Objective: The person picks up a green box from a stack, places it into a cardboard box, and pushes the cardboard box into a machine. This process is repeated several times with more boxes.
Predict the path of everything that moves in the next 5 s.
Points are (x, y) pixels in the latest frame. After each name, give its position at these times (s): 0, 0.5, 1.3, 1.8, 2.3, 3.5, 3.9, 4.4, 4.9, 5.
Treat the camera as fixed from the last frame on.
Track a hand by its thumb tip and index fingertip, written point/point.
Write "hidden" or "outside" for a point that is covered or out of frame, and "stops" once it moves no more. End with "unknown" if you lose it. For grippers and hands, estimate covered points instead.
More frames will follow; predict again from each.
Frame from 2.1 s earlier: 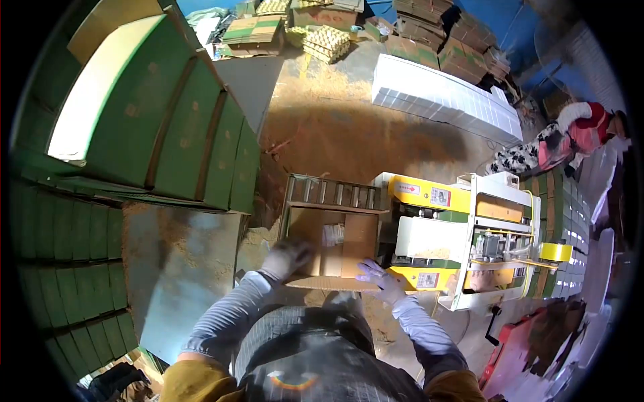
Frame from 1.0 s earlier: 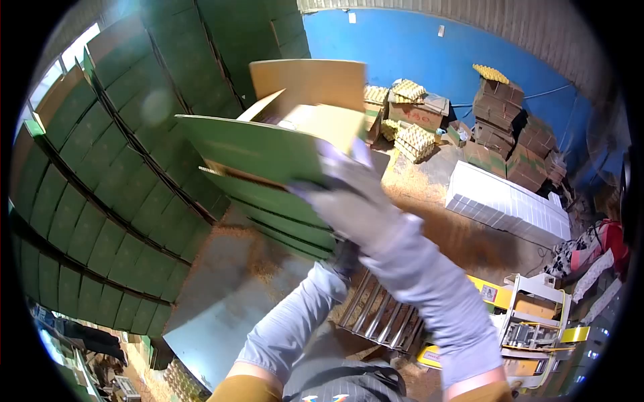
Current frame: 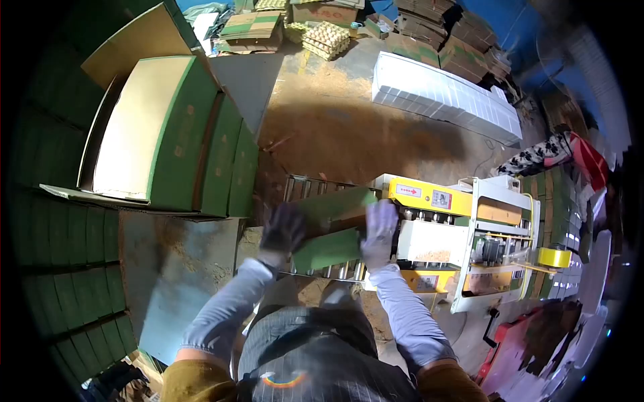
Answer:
green cardboard box: (330, 231) (388, 233) hidden hidden hidden hidden hidden hidden hidden hidden
green cardboard box: (153, 131) (153, 121) (327, 244) (330, 234) (386, 235) hidden hidden hidden hidden hidden
green cardboard box: (220, 158) (220, 158) (220, 158) (220, 158) (171, 141) (362, 235) (376, 249) hidden hidden hidden
green cardboard box: (240, 171) (240, 171) (240, 171) (240, 171) (240, 171) (240, 171) (175, 170) (323, 245) (321, 235) (334, 236)
left hand: (302, 225)/(299, 204) (286, 182)/(297, 167) (299, 247)/(296, 235) (302, 238)/(299, 218) (231, 167)/(257, 150) (334, 233)/(331, 220) (233, 193)/(249, 182) (290, 245)/(289, 236) (297, 242)/(289, 220) (306, 233)/(293, 220)
right hand: (360, 229)/(369, 207) (155, 216)/(146, 149) (362, 283)/(353, 263) (359, 243)/(353, 220) (175, 222)/(163, 185) (368, 244)/(369, 223) (192, 236)/(179, 210) (363, 283)/(346, 271) (351, 240)/(346, 219) (359, 247)/(355, 227)

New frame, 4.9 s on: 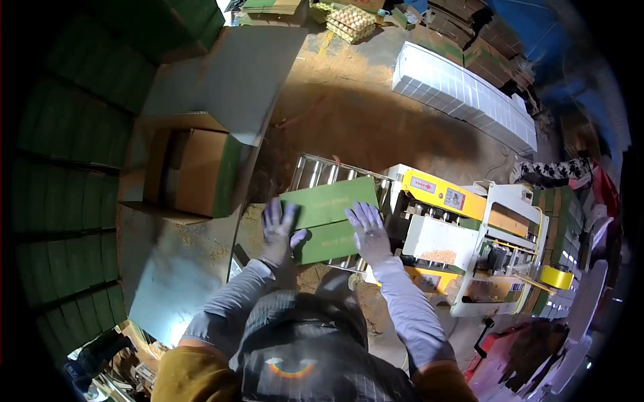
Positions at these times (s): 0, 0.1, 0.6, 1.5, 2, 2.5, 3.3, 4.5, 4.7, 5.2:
green cardboard box: (329, 220) (343, 222) (405, 233) hidden hidden hidden hidden hidden hidden hidden
green cardboard box: (189, 171) (189, 171) (186, 171) (330, 218) (431, 211) hidden hidden hidden hidden hidden
stack of green boxes: hidden hidden (172, 25) (172, 25) (172, 25) (172, 25) (163, 26) (160, 106) stops
left hand: (302, 224)/(297, 201) (313, 216)/(301, 201) (322, 275)/(326, 266) (300, 222)/(300, 196) (379, 222)/(383, 201) (182, 128)/(183, 111) (134, 93)/(144, 88) unknown
right hand: (359, 229)/(357, 207) (366, 237)/(365, 216) (222, 225)/(211, 205) (359, 227)/(363, 202) (327, 184)/(324, 153) outside (201, 36)/(204, 37) unknown

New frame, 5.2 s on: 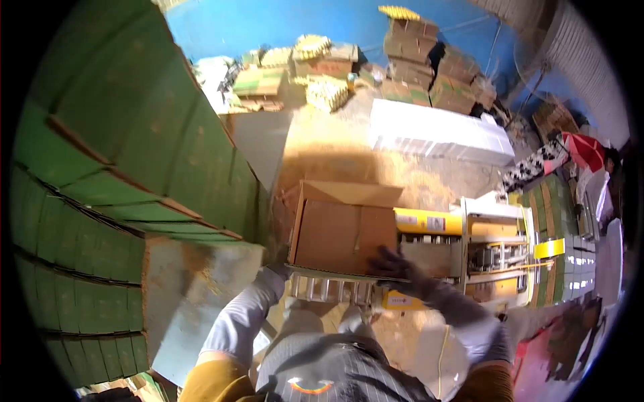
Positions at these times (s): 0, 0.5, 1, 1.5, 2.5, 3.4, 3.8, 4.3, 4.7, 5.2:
green cardboard box: (344, 233) (340, 257) (362, 266) hidden hidden hidden hidden hidden hidden hidden
green cardboard box: hidden hidden hidden hidden hidden hidden (344, 205) (338, 252) (364, 258) (238, 313)
green cardboard box: hidden (118, 121) (118, 121) (118, 121) (118, 121) (118, 121) (118, 121) (118, 121) (118, 121) (90, 79)
left hand: (288, 235)/(297, 231) (319, 244)/(317, 231) (351, 254)/(351, 237) unknown
right hand: (387, 280)/(374, 260) (368, 263)/(383, 246) (355, 245)/(356, 218) unknown

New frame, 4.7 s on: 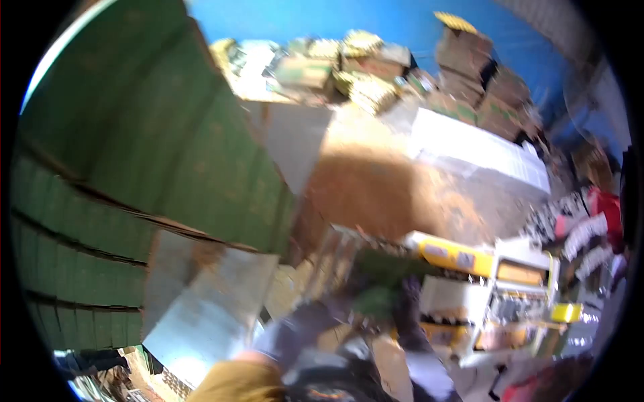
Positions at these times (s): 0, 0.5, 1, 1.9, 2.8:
green cardboard box: (384, 284) outside hidden hidden hidden
green cardboard box: (111, 106) (89, 57) (359, 265) (408, 292) hidden
green cardboard box: (193, 154) (193, 154) (193, 154) (193, 154) (358, 286)
left hand: (365, 274)/(362, 256) (215, 145)/(201, 113) (320, 251)/(320, 244) (372, 290)/(375, 271) (324, 278)/(325, 264)
right hand: (390, 289)/(396, 269) (31, 145)/(53, 84) (394, 310)/(385, 293) (343, 264)/(357, 228) (382, 325)/(373, 313)

